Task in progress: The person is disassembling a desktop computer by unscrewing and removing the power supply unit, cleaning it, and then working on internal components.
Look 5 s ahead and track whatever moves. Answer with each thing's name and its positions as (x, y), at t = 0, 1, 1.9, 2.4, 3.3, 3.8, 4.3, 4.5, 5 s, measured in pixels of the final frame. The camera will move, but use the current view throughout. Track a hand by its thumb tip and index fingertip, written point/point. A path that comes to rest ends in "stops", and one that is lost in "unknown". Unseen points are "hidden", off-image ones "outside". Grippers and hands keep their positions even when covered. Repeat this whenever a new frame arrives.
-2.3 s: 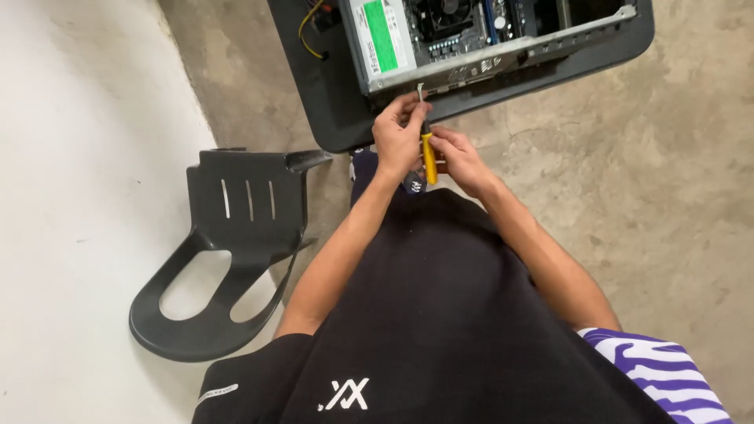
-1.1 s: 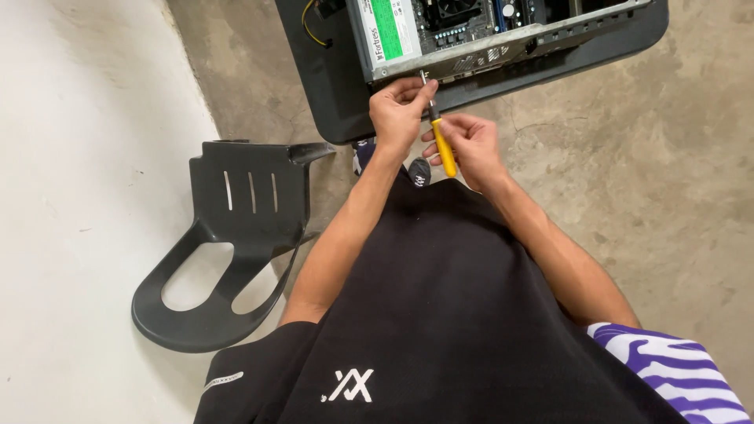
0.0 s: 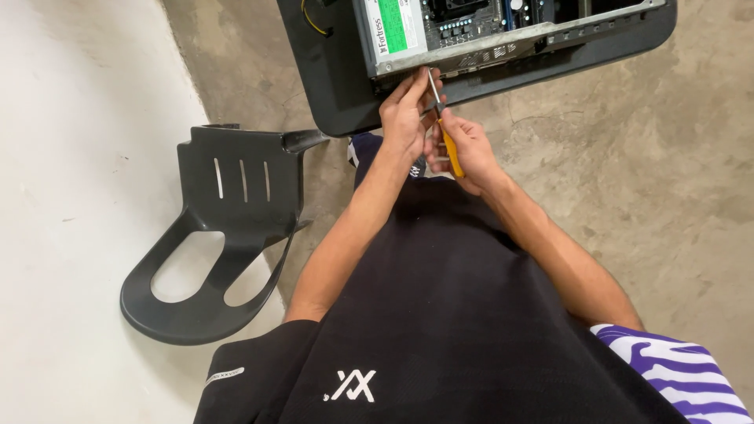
yellow-handled screwdriver: (445, 127) (436, 128) (447, 122) (450, 124) (434, 148) (413, 137) (403, 144) (408, 146) (421, 149)
left hand: (428, 71)/(432, 72) (429, 78)/(447, 73) (427, 70)/(429, 70) (429, 70)/(431, 71) (302, 95)/(304, 95) outside outside outside (252, 43)/(238, 29)
right hand: (443, 108)/(436, 138) (436, 133)/(431, 133) (435, 129)/(449, 126) (439, 130)/(451, 126) (430, 159)/(437, 153) (406, 143)/(416, 142) (396, 146)/(403, 148) (400, 148)/(407, 149) (420, 151)/(421, 149)

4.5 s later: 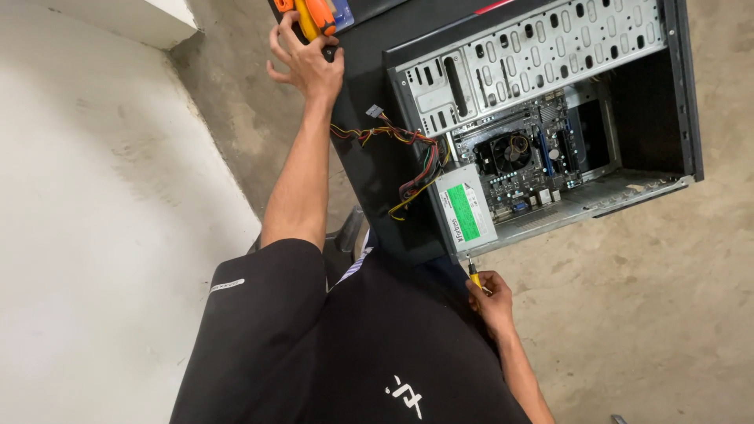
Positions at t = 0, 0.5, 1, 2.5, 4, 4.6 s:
yellow-handled screwdriver: (475, 278) (481, 267) (475, 270) (488, 264) (480, 263) (482, 258)
left hand: (338, 51)/(337, 50) (332, 213)/(321, 206) (474, 258)/(467, 250) (494, 254)/(480, 239) (481, 247)/(478, 237) (480, 241)/(475, 232)
right hand: (468, 280)/(475, 280) (481, 271)/(479, 265) (478, 273)/(470, 267) (489, 261)/(483, 267) (482, 265)/(472, 262) (487, 263)/(475, 263)

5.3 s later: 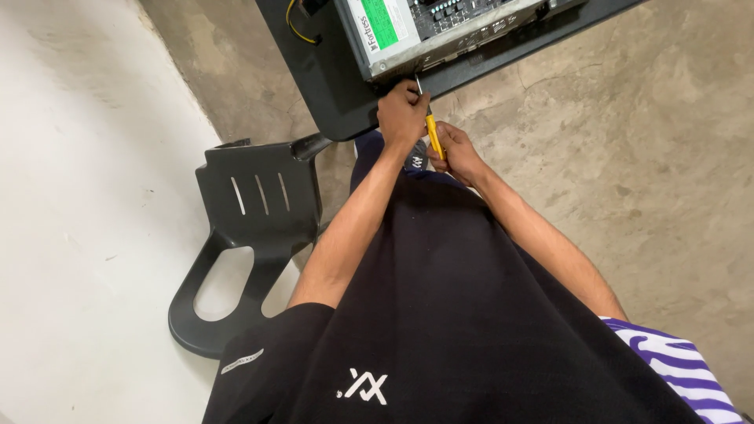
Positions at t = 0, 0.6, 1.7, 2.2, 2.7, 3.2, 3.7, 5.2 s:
yellow-handled screwdriver: (430, 122) (429, 121) (425, 124) (422, 129) (437, 122) (434, 121) (439, 120) (457, 120)
left hand: (427, 96)/(420, 90) (425, 93)/(423, 86) (422, 90)/(418, 87) (421, 85)/(431, 82) (411, 91)/(407, 80) (421, 92)/(402, 73) (412, 89)/(405, 77) (416, 92)/(423, 89)
right hand: (437, 124)/(424, 130) (424, 129)/(426, 124) (437, 113)/(421, 135) (416, 125)/(415, 137) (435, 127)/(429, 133) (429, 125)/(424, 130) (436, 127)/(431, 131) (454, 127)/(449, 131)

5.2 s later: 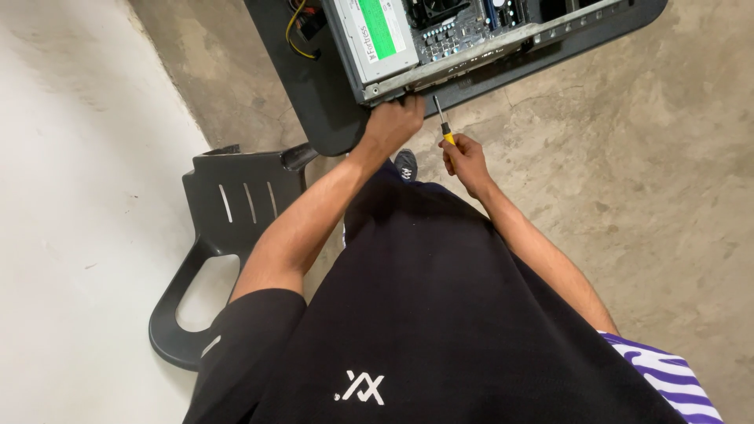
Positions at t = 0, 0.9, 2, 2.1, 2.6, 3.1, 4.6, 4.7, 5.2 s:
yellow-handled screwdriver: (448, 135) (451, 167) (512, 151) (554, 124) hidden hidden hidden hidden hidden
grey power supply unit with cables: (379, 31) (379, 31) (379, 31) (379, 31) (379, 31) (379, 31) (374, 12) (374, 11) (388, 25)
left hand: (409, 108)/(415, 105) outside outside (226, 5)/(223, 3) (347, 161)/(343, 159) (353, 91)/(344, 86) outside outside outside
right hand: (444, 142)/(440, 146) (454, 158)/(448, 160) (510, 147)/(507, 144) (551, 120)/(547, 115) outside outside (350, 37)/outside (354, 32)/outside outside

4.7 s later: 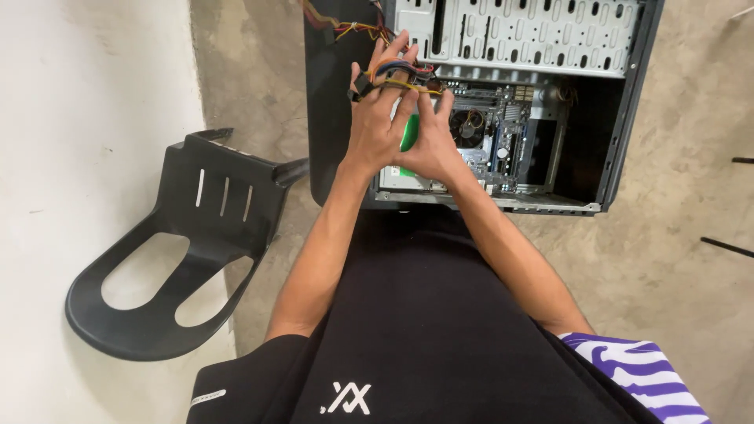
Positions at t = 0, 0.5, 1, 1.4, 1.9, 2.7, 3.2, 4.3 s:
grey power supply unit with cables: (405, 135) (412, 147) (410, 149) (408, 145) (406, 142) (429, 140) (450, 170) (344, 263)
left hand: (414, 91)/(421, 53) (446, 107)/(464, 83) (409, 187)/(429, 117) (413, 187)/(435, 109) (391, 179)/(427, 93) (415, 199)/(459, 99) (425, 233)/(499, 129) (336, 305)/(252, 279)
right hand: (384, 150)/(405, 81) (441, 89)/(443, 86) (459, 75)/(448, 82) (417, 119)/(429, 78) (432, 95)/(429, 77) (463, 97)/(465, 68) (508, 107)/(522, 43) (333, 220)/(279, 194)

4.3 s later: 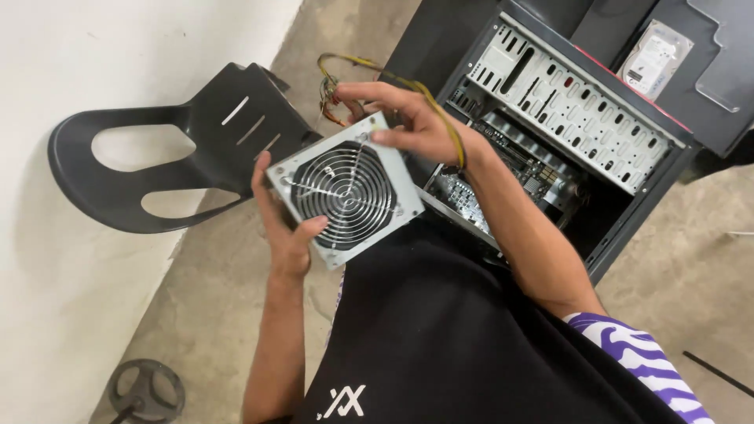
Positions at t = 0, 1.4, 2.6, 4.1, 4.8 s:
grey power supply unit with cables: (346, 192) (271, 293) (230, 263) (242, 235) (239, 209)
blue and yellow paintbrush: hidden (676, 242) (257, 317) (294, 342) (270, 376)
left hand: (324, 214)/(268, 154) (246, 315)/(224, 224) (200, 253)/(196, 197) (196, 224)/(223, 175) (184, 219)/(219, 195)
right hand: (369, 135)/(341, 89) (664, 231)/(686, 239) (248, 291)/(228, 284) (266, 329)/(249, 312) (226, 357)/(218, 345)

